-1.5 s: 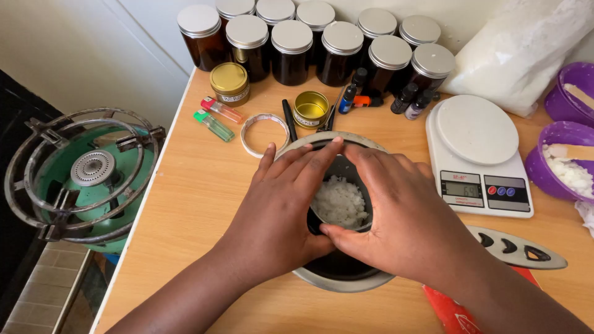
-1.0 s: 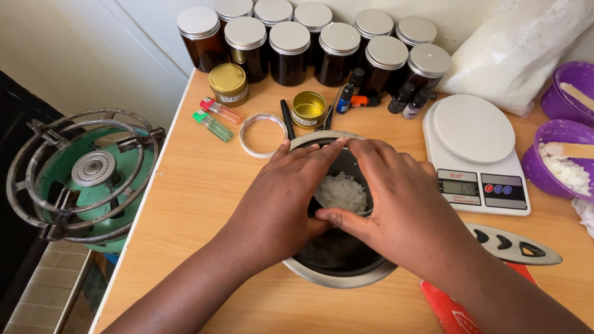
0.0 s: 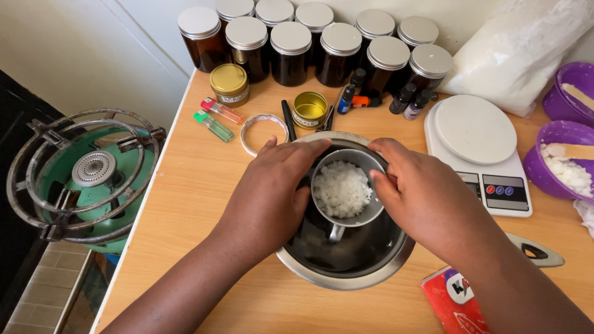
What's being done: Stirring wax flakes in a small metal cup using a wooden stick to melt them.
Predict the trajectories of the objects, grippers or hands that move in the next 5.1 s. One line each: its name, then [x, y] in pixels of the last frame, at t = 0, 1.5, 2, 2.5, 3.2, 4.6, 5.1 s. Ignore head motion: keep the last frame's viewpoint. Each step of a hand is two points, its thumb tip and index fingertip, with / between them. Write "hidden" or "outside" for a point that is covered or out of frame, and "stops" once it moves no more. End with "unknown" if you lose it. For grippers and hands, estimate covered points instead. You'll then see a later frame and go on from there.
small metal cup with wax flakes: [348, 187] [347, 184] [352, 190] [355, 197] [353, 192] [352, 195] [357, 196]
flat wooden stirring stick: [573, 152] [573, 152] [534, 142] [507, 135] [417, 162] [400, 188] [462, 181]
left hand: [297, 193]/[331, 145] [300, 201]/[311, 178] [309, 207]/[315, 186] [320, 212]/[321, 191] [314, 206]/[320, 193] [316, 213]/[321, 199] [321, 213]/[325, 197]

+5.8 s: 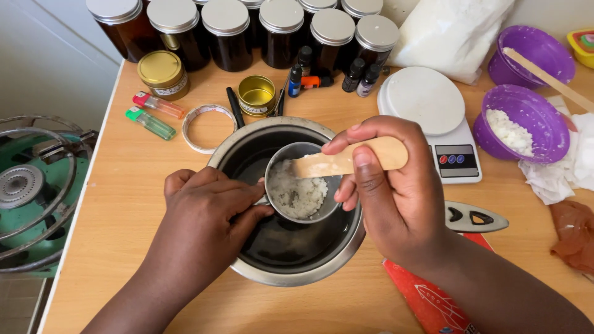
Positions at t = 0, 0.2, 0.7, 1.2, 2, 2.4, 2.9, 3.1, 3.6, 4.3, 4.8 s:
small metal cup with wax flakes: [303, 184] [303, 183] [302, 181] [303, 190] [304, 196] [306, 196] [304, 193] [303, 194] [305, 192] [303, 191] [300, 187]
flat wooden stirring stick: [349, 161] [349, 167] [337, 192] [369, 177] [331, 181] [376, 178] [334, 176] [331, 177] [348, 173] [329, 184] [332, 200]
left hand: [268, 209]/[268, 196] [269, 210]/[269, 192] [267, 208]/[270, 194] [267, 212]/[269, 198] [265, 214]/[271, 206] [262, 213]/[270, 211] [262, 211]/[268, 212] [264, 213]/[269, 209] [265, 212]/[270, 200] stops
right hand: [364, 156]/[356, 138] [369, 159]/[361, 138] [343, 190]/[326, 176] [383, 179]/[369, 164] [341, 178]/[330, 169] [384, 173]/[370, 156] [345, 170]/[334, 160] [347, 169]/[338, 161] [351, 174]/[338, 157] [342, 181]/[328, 169] [335, 205]/[320, 200]

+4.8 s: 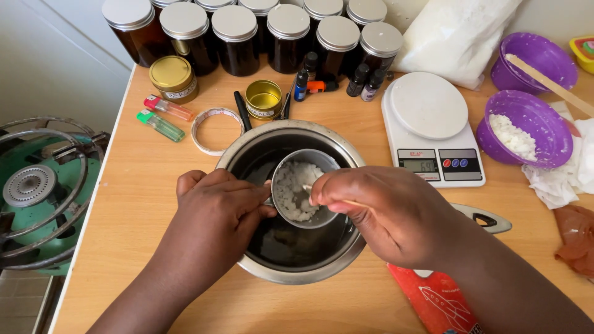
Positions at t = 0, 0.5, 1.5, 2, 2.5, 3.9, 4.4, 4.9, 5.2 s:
flat wooden stirring stick: [339, 199] [341, 193] [344, 177] [347, 176] [344, 185] [370, 179] [337, 181] [345, 179] [338, 186]
right hand: [342, 204]/[327, 199] [348, 193]/[333, 180] [348, 184]/[333, 169] [361, 170]/[352, 160] [341, 194]/[327, 180] [379, 183]/[363, 169] [336, 187]/[323, 171] [359, 167]/[352, 158] [347, 178]/[336, 166]

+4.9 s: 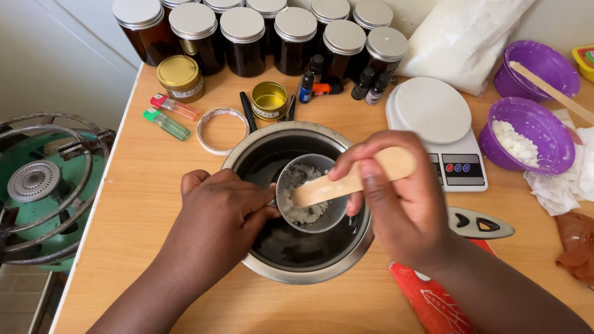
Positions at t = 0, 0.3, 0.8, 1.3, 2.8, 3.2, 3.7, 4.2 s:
flat wooden stirring stick: [353, 180] [345, 186] [338, 191] [342, 186] [337, 183] [343, 190] [352, 200] [348, 194]
left hand: [272, 210]/[281, 203] [274, 211]/[279, 201] [274, 211]/[281, 204] [274, 211]/[279, 206] [274, 213]/[281, 205] [274, 211]/[276, 215] stops
right hand: [367, 168]/[360, 159] [354, 178]/[344, 167] [346, 186]/[335, 174] [353, 184]/[345, 168] [351, 186]/[335, 172] [353, 187]/[341, 173] [349, 202]/[335, 195] [363, 200]/[344, 190]

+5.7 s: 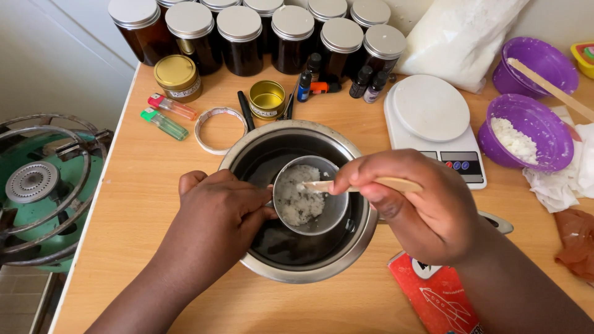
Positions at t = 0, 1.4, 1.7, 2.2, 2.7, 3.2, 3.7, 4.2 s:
flat wooden stirring stick: [360, 186] [342, 194] [354, 184] [346, 187] [347, 198] [350, 205] [336, 197] [352, 185]
left hand: [271, 210]/[279, 205] [272, 211]/[274, 213] [271, 211]/[275, 208] [273, 212]/[278, 209] [272, 213]/[275, 203] [268, 211]/[267, 221] [272, 211]/[274, 207] [270, 210]/[269, 216]
right hand: [371, 191]/[355, 177] [339, 200]/[325, 189] [366, 183]/[354, 170] [348, 190]/[332, 178] [353, 196]/[337, 188] [353, 201]/[339, 203] [344, 197]/[329, 190] [351, 194]/[338, 177]

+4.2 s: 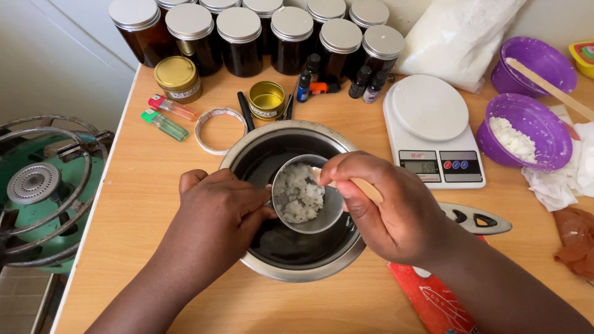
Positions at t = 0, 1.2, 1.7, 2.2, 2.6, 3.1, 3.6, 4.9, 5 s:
flat wooden stirring stick: [351, 183] [360, 182] [334, 199] [349, 213] [343, 194] [343, 188] [346, 194] [341, 182] [340, 187]
left hand: [270, 209]/[269, 215] [270, 210]/[275, 207] [269, 210]/[276, 203] [266, 209]/[267, 214] [268, 209]/[264, 213] [269, 207]/[264, 215] [266, 207]/[270, 207] [269, 208]/[273, 198] [269, 207]/[270, 204]
right hand: [349, 192]/[337, 175] [369, 183]/[352, 169] [339, 197]/[321, 189] [354, 208]/[335, 205] [360, 201]/[352, 203] [347, 195]/[330, 185] [351, 201]/[341, 194] [355, 169]/[348, 166] [348, 175]/[339, 173]

